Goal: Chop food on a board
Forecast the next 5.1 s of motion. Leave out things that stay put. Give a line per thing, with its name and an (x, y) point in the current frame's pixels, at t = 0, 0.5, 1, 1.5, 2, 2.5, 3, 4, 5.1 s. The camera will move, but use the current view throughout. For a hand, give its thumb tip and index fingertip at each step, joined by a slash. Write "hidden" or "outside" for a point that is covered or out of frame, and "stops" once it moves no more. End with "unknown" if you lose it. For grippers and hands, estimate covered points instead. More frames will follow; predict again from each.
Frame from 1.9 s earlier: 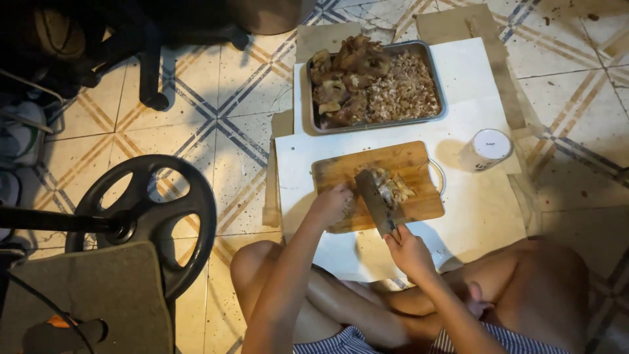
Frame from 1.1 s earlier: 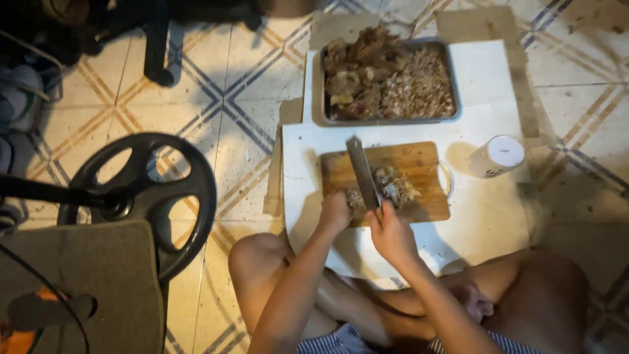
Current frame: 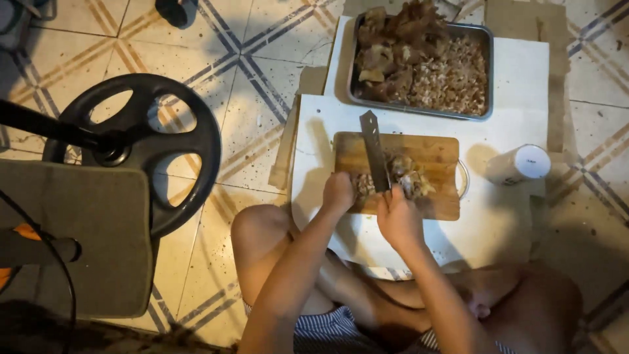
cleaver with wooden handle: (375, 154) (378, 157) (377, 161) (380, 165) (385, 173) (374, 168) (386, 156) (373, 176) (387, 188)
left hand: (351, 184)/(351, 186) (352, 189)/(353, 187) (350, 191)/(354, 186) (351, 193)/(356, 182) (358, 196)/(362, 174) (358, 196)/(362, 177) (363, 192)/(368, 180) (350, 191)/(357, 177) (363, 198)/(365, 182)
right hand: (378, 200)/(386, 200) (379, 199)/(387, 201) (380, 199)/(388, 199) (385, 199)/(391, 205) (385, 209)/(393, 208) (380, 201)/(389, 202) (394, 186)/(398, 195) (383, 210)/(388, 208) (384, 218)/(384, 221)

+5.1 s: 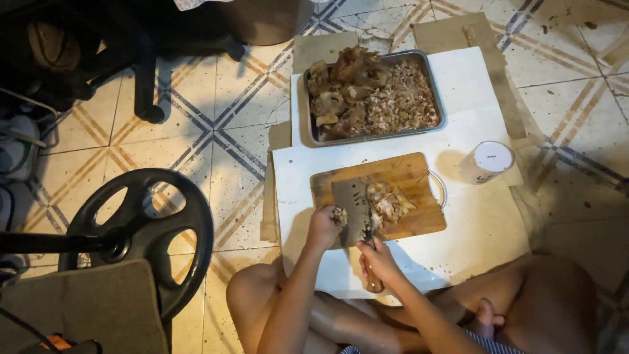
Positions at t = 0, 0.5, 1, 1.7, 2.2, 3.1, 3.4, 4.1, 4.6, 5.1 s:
cleaver with wooden handle: (354, 213) (371, 201) (435, 93) (436, 196) (437, 227) (395, 233) (392, 228) (381, 219) (362, 216) (357, 214)
small clump of cooked meat: (339, 215) (363, 198) (419, 94) hidden hidden hidden hidden hidden hidden hidden
pale strip of cooked meat: hidden hidden hidden hidden (382, 199) (349, 215) (350, 217) (356, 225) (357, 233) (354, 230)
left hand: (341, 227)/(339, 212) (361, 203)/(362, 192) (408, 96)/(411, 91) (370, 199)/(373, 188) (391, 203)/(381, 197) (351, 216)/(347, 217) (352, 217)/(348, 209) (353, 226)/(352, 223) (349, 233)/(351, 228) (347, 232)/(350, 228)
right hand: (358, 243)/(361, 246) (378, 228)/(375, 234) (442, 129)/(447, 133) (443, 228)/(447, 234) (439, 265)/(447, 273) (406, 267)/(421, 277) (401, 264)/(411, 269) (389, 254)/(397, 256) (371, 245)/(379, 245) (365, 244)/(374, 243)

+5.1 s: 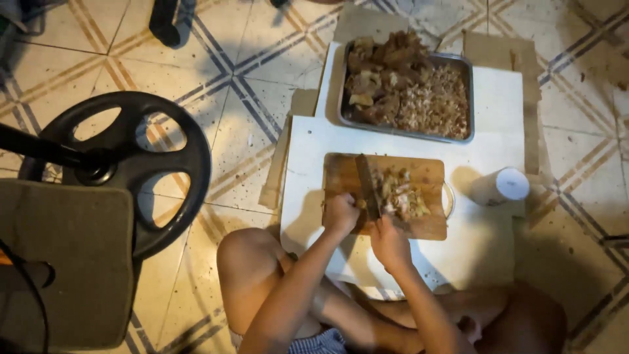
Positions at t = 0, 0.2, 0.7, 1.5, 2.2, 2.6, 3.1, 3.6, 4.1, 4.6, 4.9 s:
cleaver with wooden handle: (369, 189) (379, 170) (377, 160) (362, 183) (370, 168) (359, 189) (357, 188) (368, 169) (361, 164) (354, 169) (389, 171)
pale strip of cooked meat: (360, 204) (358, 198) (359, 194) (358, 200) (358, 200) (354, 206) (353, 205) (355, 198) (351, 198) (346, 199) (359, 197)
left hand: (352, 203)/(355, 201) (351, 202)/(355, 200) (351, 199)/(356, 198) (349, 200)/(353, 204) (347, 197)/(348, 203) (348, 199)/(350, 203) (346, 200)/(348, 204) (344, 197)/(347, 201) (338, 194)/(341, 198) (342, 204)/(347, 203) (345, 203)/(346, 202)
right hand: (369, 219)/(377, 221) (379, 211)/(386, 212) (380, 206)/(386, 207) (366, 215)/(372, 220) (375, 201)/(381, 203) (365, 217)/(372, 217) (362, 216)/(368, 221) (374, 212)/(378, 216) (366, 209)/(373, 215) (358, 200)/(365, 206) (390, 206)/(393, 213)

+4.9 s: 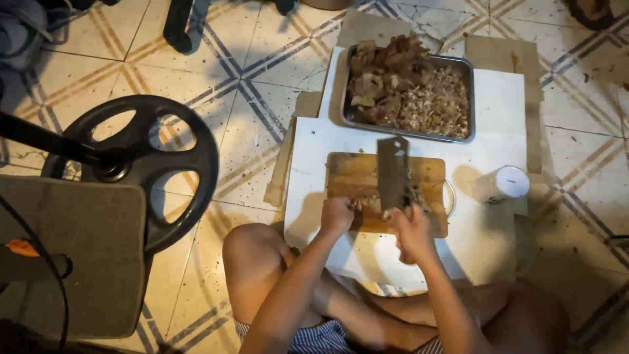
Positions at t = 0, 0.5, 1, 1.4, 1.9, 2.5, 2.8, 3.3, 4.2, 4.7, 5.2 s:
cleaver with wooden handle: (394, 176) (421, 219) (427, 221) (406, 220) (370, 200) (373, 188) (379, 193) (367, 192) (367, 199) (367, 192) (367, 192)
pale strip of cooked meat: (366, 203) (388, 211) (372, 206) (368, 207) (363, 211) (366, 208) (368, 212) (363, 208) stops
left hand: (352, 209)/(352, 207) (384, 202)/(365, 196) (373, 217)/(371, 202) (371, 223)/(367, 195) (358, 210)/(359, 209) (359, 210)/(362, 211) (360, 209)/(364, 209) (356, 210)/(357, 207) (354, 210)/(356, 211) (352, 208)/(354, 208) (352, 206)/(353, 207)
right hand: (395, 210)/(398, 218) (419, 257)/(426, 269) (423, 259)/(432, 273) (408, 257)/(420, 269) (375, 239)/(382, 238) (382, 229)/(387, 228) (382, 229)/(388, 229) (375, 229)/(382, 228) (373, 230)/(380, 233) (375, 232)/(381, 233) (375, 227)/(382, 229)

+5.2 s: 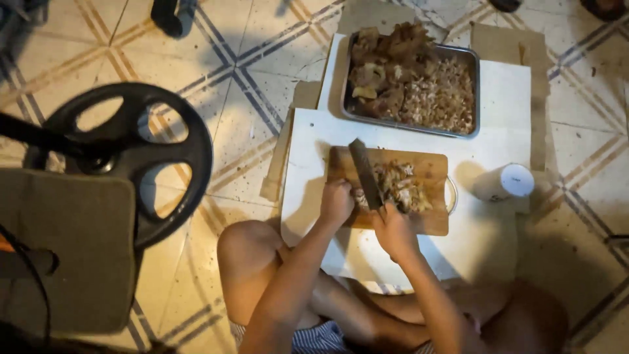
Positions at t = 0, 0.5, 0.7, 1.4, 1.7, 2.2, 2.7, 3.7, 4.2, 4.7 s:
cleaver with wooden handle: (366, 176) (362, 179) (366, 174) (370, 178) (387, 170) (375, 159) (368, 168) (382, 188) (393, 202) (385, 202)
pale strip of cooked meat: (360, 197) (354, 198) (359, 198) (361, 191) (368, 189) (361, 193) (359, 198) (365, 198) (366, 199) (374, 195)
left hand: (350, 190)/(350, 191) (342, 191)/(342, 193) (341, 188)/(343, 192) (352, 190)/(354, 188) (354, 192)/(358, 185) (351, 191)/(350, 191) (354, 197)/(359, 189) (354, 199)/(360, 186) (363, 210)/(370, 184) (369, 207)/(369, 184)
right hand: (373, 210)/(379, 214) (371, 214)/(378, 213) (370, 214)/(377, 213) (377, 213)/(383, 215) (386, 211)/(391, 216) (376, 200)/(382, 206) (366, 199)/(374, 206) (386, 225)/(390, 224) (389, 233)/(395, 243) (381, 230)/(384, 247)

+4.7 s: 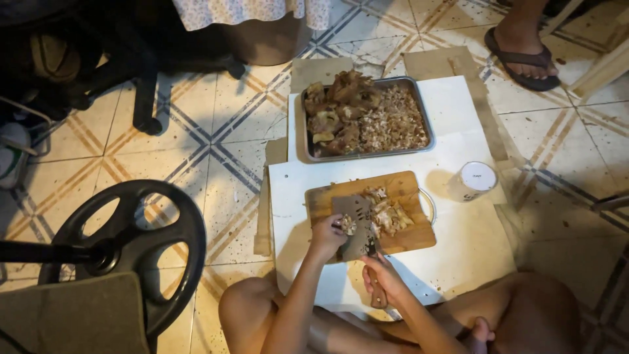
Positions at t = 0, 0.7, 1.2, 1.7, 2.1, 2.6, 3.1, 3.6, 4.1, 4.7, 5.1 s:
cleaver with wooden handle: (357, 229) (366, 224) (371, 220) (409, 115) (418, 133) (426, 243) (430, 245) (418, 242) (391, 261) (367, 242) (374, 246)
pale strip of cooked meat: (347, 225) (359, 218) (365, 213) (399, 117) hidden hidden hidden hidden hidden hidden hidden
chunk of cooked meat: hidden hidden hidden hidden hidden hidden (377, 204) (351, 223) (345, 228) (342, 235) (344, 237)
left hand: (346, 238)/(342, 216) (341, 222)/(342, 209) (339, 221)/(341, 212) (333, 227)/(342, 222) (333, 226)/(343, 225) (358, 226)/(363, 228) (378, 217)/(368, 199) (352, 231)/(349, 218) (343, 235)/(340, 220) (346, 245)/(343, 228) (335, 236)/(341, 226)
right hand: (361, 256)/(367, 272) (375, 253)/(371, 265) (382, 250)/(372, 256) (409, 156)/(415, 154) (418, 172)/(421, 175) (429, 279)/(433, 284) (431, 281)/(437, 288) (422, 285)/(433, 292) (404, 297)/(421, 306) (378, 281)/(394, 291) (382, 282)/(396, 294)

